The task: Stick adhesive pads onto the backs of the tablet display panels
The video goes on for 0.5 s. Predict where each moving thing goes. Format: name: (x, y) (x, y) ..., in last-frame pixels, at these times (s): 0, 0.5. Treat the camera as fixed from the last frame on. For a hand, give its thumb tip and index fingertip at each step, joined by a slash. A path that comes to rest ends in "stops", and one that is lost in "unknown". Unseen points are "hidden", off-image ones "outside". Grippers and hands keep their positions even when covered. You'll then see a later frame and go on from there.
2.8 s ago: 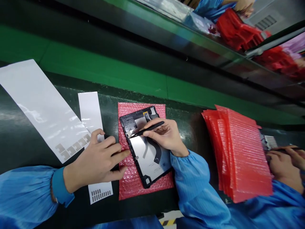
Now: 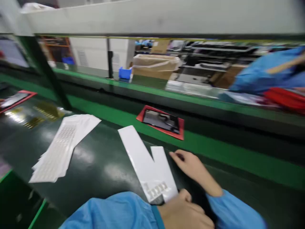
black tweezers: (179, 156) (176, 171)
right hand: (172, 151)/(176, 160) (173, 169)/(175, 171)

